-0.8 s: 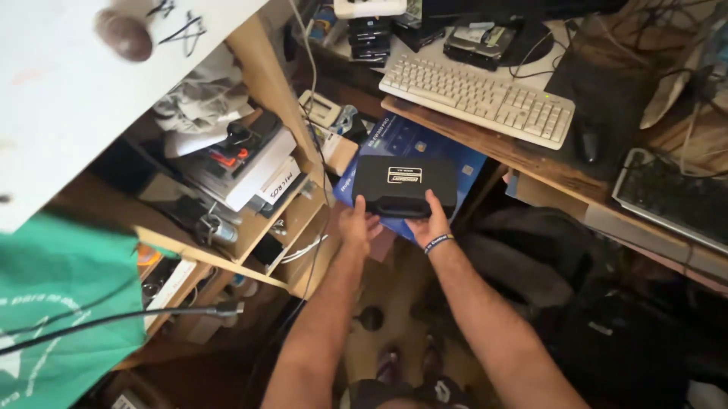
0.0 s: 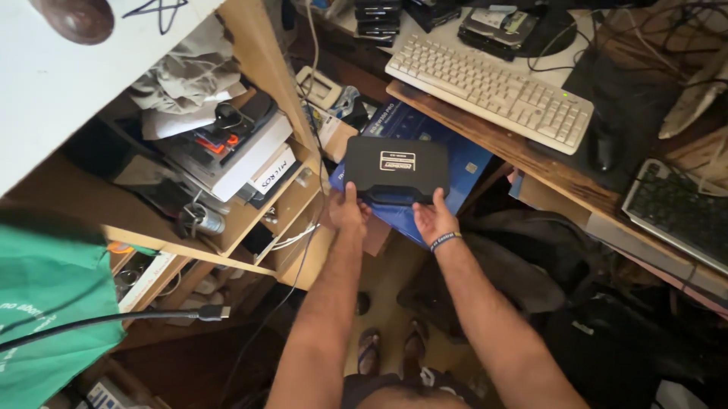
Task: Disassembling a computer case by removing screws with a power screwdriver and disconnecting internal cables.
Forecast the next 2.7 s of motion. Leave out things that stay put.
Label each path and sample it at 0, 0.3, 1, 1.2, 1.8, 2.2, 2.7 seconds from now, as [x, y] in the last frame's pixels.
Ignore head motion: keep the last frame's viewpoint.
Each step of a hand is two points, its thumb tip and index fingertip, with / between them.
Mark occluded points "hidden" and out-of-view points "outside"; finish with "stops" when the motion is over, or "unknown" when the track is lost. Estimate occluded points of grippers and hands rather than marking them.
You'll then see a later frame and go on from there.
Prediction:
black plastic tool case: [396, 169] [396, 169] [395, 164] [390, 162] [392, 150] [394, 157] [394, 151]
clear plastic bag with yellow item: hidden hidden hidden hidden [384, 155] [390, 150] [393, 143]
left hand: [353, 183]/[350, 190] [352, 182]/[349, 190] [350, 180]/[340, 181] [345, 173]/[334, 168] [374, 199]/[367, 181] [377, 166]/[382, 149] [366, 148]/[376, 138]
right hand: [439, 186]/[426, 204] [439, 188]/[425, 206] [419, 195]/[439, 188] [418, 195]/[440, 183] [439, 154]/[455, 136] [433, 175]/[436, 160] [397, 177]/[399, 167]

